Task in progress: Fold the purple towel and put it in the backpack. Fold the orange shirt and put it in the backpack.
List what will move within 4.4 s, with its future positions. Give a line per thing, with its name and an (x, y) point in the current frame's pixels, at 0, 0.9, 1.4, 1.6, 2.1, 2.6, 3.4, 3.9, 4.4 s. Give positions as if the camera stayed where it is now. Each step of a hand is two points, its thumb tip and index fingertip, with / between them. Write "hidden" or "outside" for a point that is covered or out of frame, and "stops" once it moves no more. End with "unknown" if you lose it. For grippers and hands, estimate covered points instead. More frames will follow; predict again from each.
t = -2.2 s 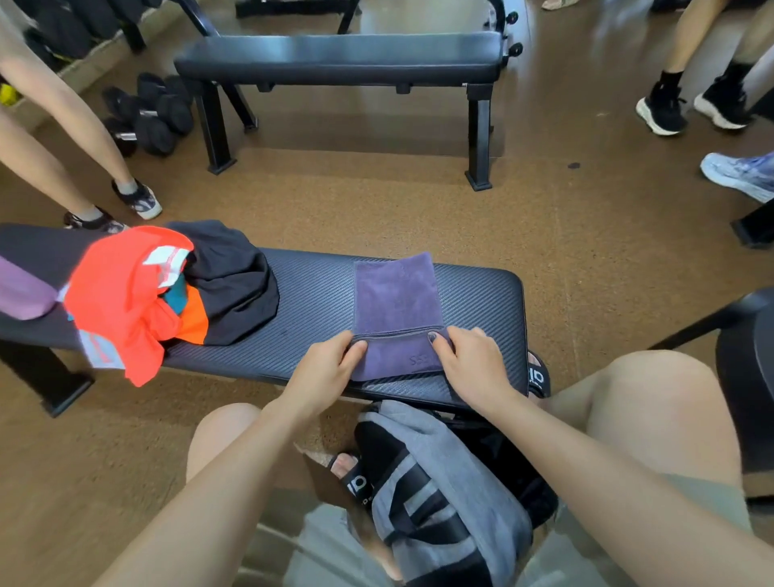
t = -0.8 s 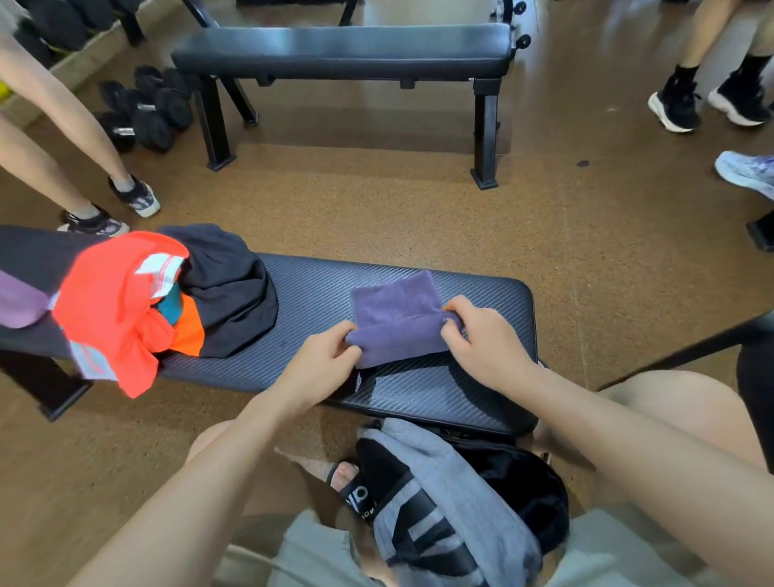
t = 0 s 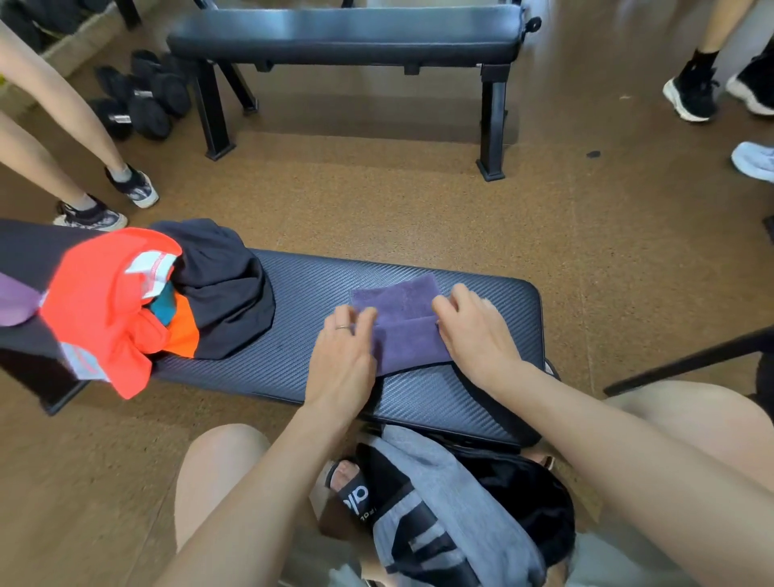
purple towel: (402, 327) (407, 342) (411, 357) (450, 376) (501, 485) (442, 503) hidden hidden hidden
gray and black backpack: (460, 511) (460, 511) (460, 511) (460, 511) (442, 564) (434, 549) (460, 502) stops
left hand: (364, 351)/(370, 324) (372, 337)/(374, 323) (391, 368)/(384, 363) (432, 405)/(434, 396) (445, 536)/(420, 526) (430, 539)/(411, 538) (331, 390)/(334, 388) (195, 331)/(141, 289) (141, 317)/(77, 314)
right hand: (449, 328)/(450, 321) (437, 320)/(437, 314) (432, 327)/(463, 327) (428, 357)/(435, 359) (487, 489)/(498, 453) (461, 523)/(464, 487) (426, 411)/(430, 427) (310, 339)/(305, 340) (323, 328)/(312, 326)

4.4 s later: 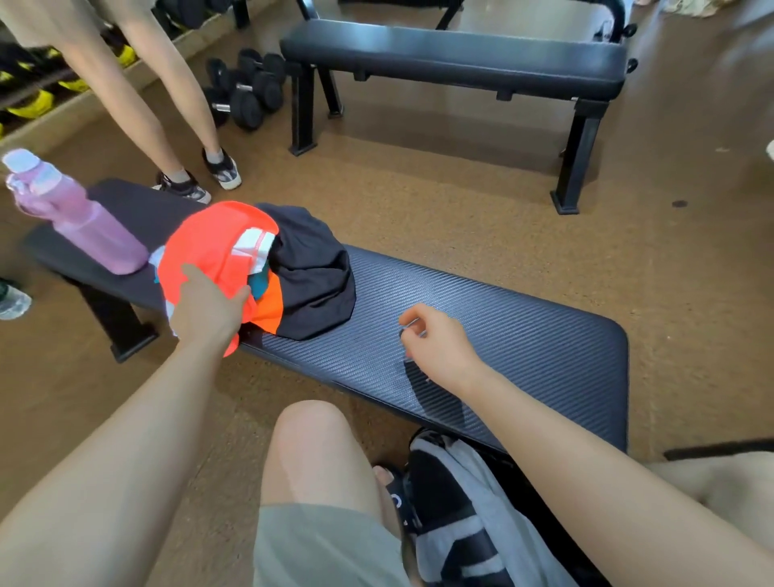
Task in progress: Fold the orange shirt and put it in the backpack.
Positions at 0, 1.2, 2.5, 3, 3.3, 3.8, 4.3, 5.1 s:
orange shirt with teal and white trim: (215, 260) (452, 354) (462, 384) (450, 397) (442, 406) (466, 352) (455, 348) (467, 363)
left hand: (240, 287)/(189, 274) (422, 407)/(414, 358) (355, 395)/(360, 375) unknown
right hand: (410, 329)/(399, 325) (589, 362)/(590, 351) (520, 378)/(529, 392) unknown

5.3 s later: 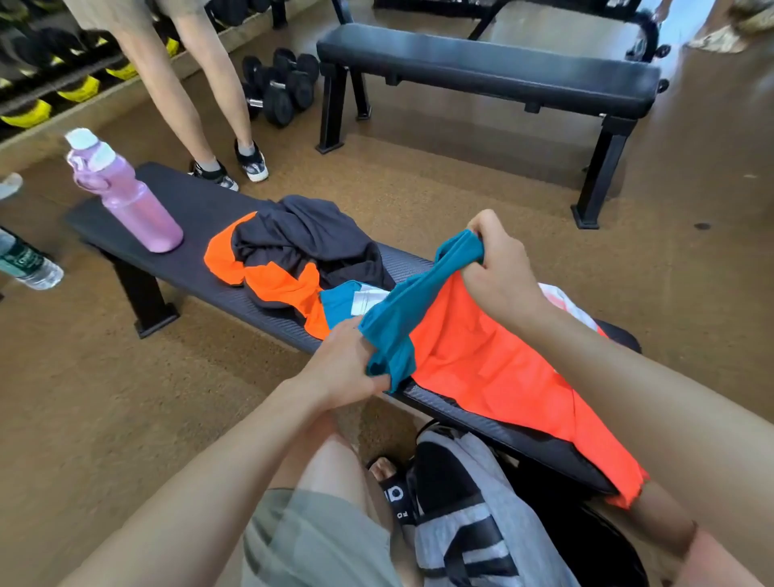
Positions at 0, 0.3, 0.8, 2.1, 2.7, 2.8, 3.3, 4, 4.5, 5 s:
orange shirt with teal and white trim: (484, 357) (510, 347) (486, 340) (464, 364) (464, 354) (468, 347) (468, 353) (474, 357) (477, 344) (464, 348)
left hand: (388, 376)/(384, 354) (398, 344)/(390, 348) (384, 344)/(385, 364) (375, 279)/(348, 257) (362, 262)/(352, 225) (419, 270)/(419, 240) (428, 271)/(418, 243) (435, 257)/(434, 255) (437, 236)/(443, 232) (434, 270)/(424, 245)
right hand: (472, 261)/(470, 246) (481, 219)/(469, 208) (478, 205)/(473, 200) (488, 277)/(499, 278) (503, 259)/(511, 255) (500, 263)/(506, 254) (518, 283)/(516, 260) (507, 292)/(505, 267) (524, 291)/(518, 258) (524, 341)/(554, 323)

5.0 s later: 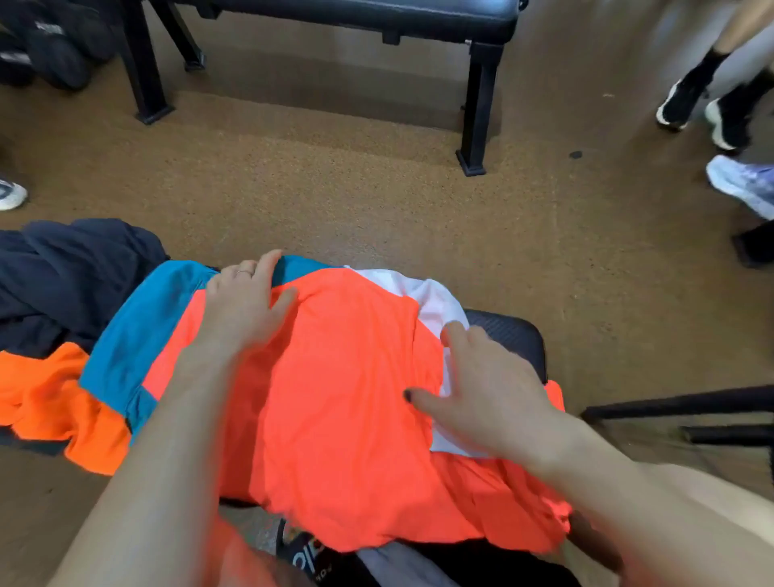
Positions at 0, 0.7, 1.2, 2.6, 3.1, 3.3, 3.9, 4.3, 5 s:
orange shirt with teal and white trim: (345, 399) (320, 387) (295, 398) (335, 451) (330, 437) (321, 425) (329, 400) (332, 401) (326, 434)
left hand: (292, 291)/(273, 256) (187, 307)/(156, 269) (449, 516)/(434, 461) outside/(439, 569) (503, 499)/(497, 450) (503, 419)/(502, 359) (500, 396)/(491, 322) (499, 398)/(484, 321) (542, 512)/(500, 417)
right hand: (411, 387)/(445, 347) (543, 318)/(566, 302) (521, 439)/(502, 405) (640, 553)/(613, 521) (593, 447)/(594, 413) (542, 364)/(556, 344) (527, 312)/(535, 296) (552, 325)/(559, 310) (560, 470)/(546, 453)

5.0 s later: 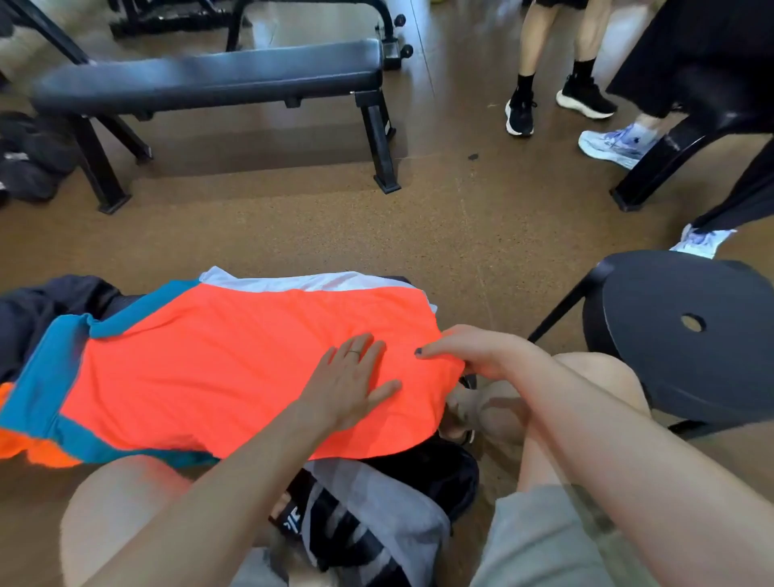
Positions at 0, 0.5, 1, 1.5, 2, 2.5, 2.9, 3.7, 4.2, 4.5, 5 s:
orange shirt with teal and white trim: (242, 366) (232, 369) (232, 368) (240, 369) (248, 372) (242, 367) (246, 362) (272, 361) (249, 360) (251, 349) (247, 346)
left hand: (398, 383)/(381, 341) (373, 376)/(367, 339) (379, 381)/(371, 335) (385, 395)/(355, 372) (359, 464)/(361, 375) (372, 383)/(356, 316) (335, 367)/(321, 310) (164, 314)/(134, 298) (151, 310)/(140, 306) (144, 308)/(124, 313) (125, 299)/(116, 278)
right hand: (414, 358)/(414, 356) (406, 333)/(399, 355) (425, 376)/(433, 373) (407, 420)/(425, 408) (457, 431)/(469, 439) (407, 297)/(416, 298) (423, 280)/(429, 276) (209, 271)/(195, 251) (187, 290)/(176, 292) (200, 267)/(201, 262) (169, 270)/(147, 264)

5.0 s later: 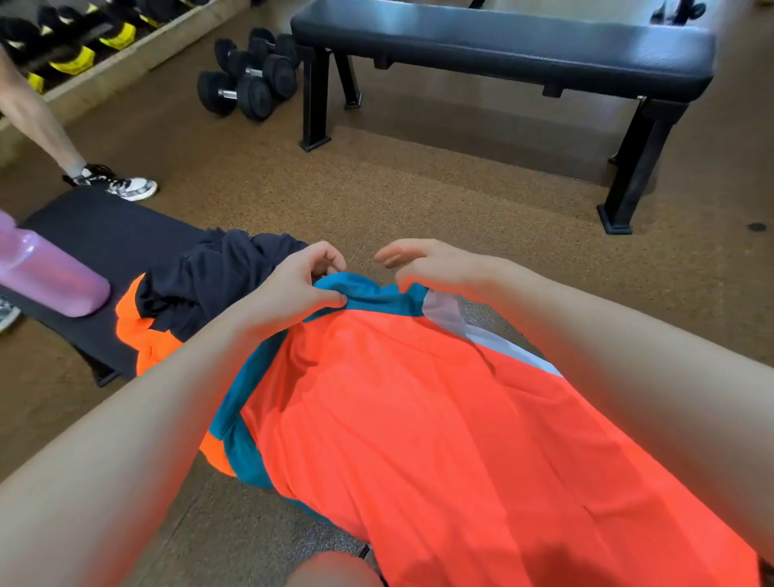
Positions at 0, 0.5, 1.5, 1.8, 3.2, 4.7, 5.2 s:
orange shirt with teal and white trim: (460, 436) (457, 436) (462, 433) (465, 442) (448, 449) (466, 500) (469, 499)
left hand: (341, 304)/(342, 276) (343, 300)/(346, 272) (325, 291)/(327, 286) (323, 292)/(323, 290) (340, 306)/(347, 293) (546, 472)/(516, 424) (503, 444)/(521, 437)
right hand: (400, 287)/(375, 267) (372, 301)/(359, 279) (457, 290)/(443, 285) (468, 335)/(460, 337) (443, 352)/(436, 351) (640, 445)/(598, 404) (747, 471)/(738, 463)

